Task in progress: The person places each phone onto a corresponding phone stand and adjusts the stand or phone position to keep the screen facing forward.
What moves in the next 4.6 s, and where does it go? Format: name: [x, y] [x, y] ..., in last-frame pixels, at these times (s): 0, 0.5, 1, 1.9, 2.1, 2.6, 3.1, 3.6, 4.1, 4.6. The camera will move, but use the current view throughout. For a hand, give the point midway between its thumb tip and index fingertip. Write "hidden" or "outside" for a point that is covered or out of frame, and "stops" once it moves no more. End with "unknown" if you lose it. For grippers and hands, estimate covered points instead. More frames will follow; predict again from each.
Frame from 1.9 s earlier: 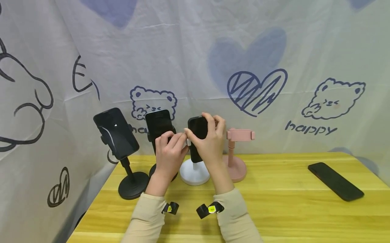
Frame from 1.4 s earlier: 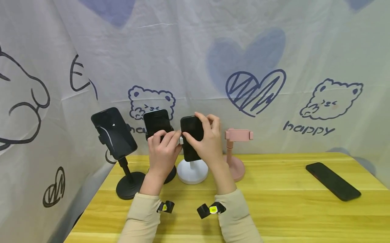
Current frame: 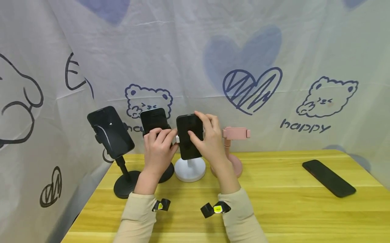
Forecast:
left hand: [177, 134] [176, 135] [175, 136] [177, 136] [178, 136] [188, 139] [197, 141] [204, 142] [213, 136] [222, 133]
right hand: [191, 122] [192, 122] [196, 121] [206, 118] [210, 117] [229, 112] [248, 111] [260, 110] [274, 110] [280, 113]

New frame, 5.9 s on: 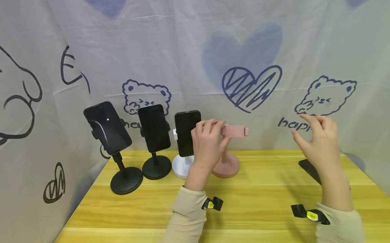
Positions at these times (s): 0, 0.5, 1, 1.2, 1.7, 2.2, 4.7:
black smartphone: [316, 173] [316, 173] [316, 173] [316, 173] [316, 173] [316, 173] [325, 174]
right hand: [291, 124] [294, 127] [295, 130] [296, 131] [297, 135] [297, 138] [301, 157]

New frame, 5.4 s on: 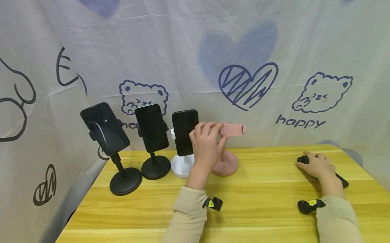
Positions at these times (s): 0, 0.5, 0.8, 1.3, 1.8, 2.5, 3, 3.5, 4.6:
black smartphone: [322, 171] [322, 171] [322, 171] [322, 172] [319, 171] [314, 166] [310, 163] [307, 160] [309, 155]
right hand: [293, 155] [294, 156] [294, 155] [294, 156] [293, 154] [290, 149] [290, 147] [291, 143] [292, 136]

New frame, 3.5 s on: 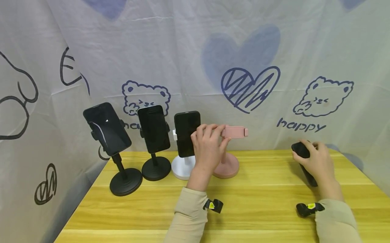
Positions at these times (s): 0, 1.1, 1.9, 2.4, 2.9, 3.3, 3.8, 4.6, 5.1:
black smartphone: [308, 163] [310, 158] [310, 155] [309, 153] [309, 151] [307, 149] [306, 147] [303, 146] [298, 146]
right hand: [291, 146] [293, 139] [293, 137] [292, 135] [292, 133] [290, 131] [289, 130] [286, 128] [281, 127]

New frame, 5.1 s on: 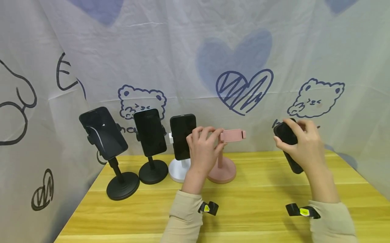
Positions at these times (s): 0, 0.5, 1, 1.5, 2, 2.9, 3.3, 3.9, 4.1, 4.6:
black smartphone: [291, 146] [287, 146] [281, 146] [276, 147] [271, 148] [261, 151] [253, 154] [246, 149] [244, 147] [241, 141]
right hand: [274, 129] [271, 129] [264, 130] [259, 132] [254, 133] [245, 137] [239, 139] [233, 134] [232, 131] [232, 122]

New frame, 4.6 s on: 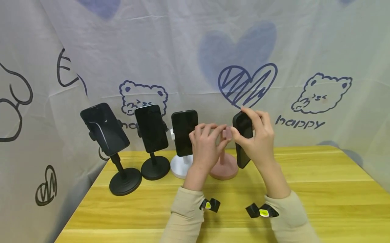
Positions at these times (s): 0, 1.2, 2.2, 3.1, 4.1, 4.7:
right hand: [234, 119] [231, 113] [228, 115] [226, 116] [228, 118] [230, 117]

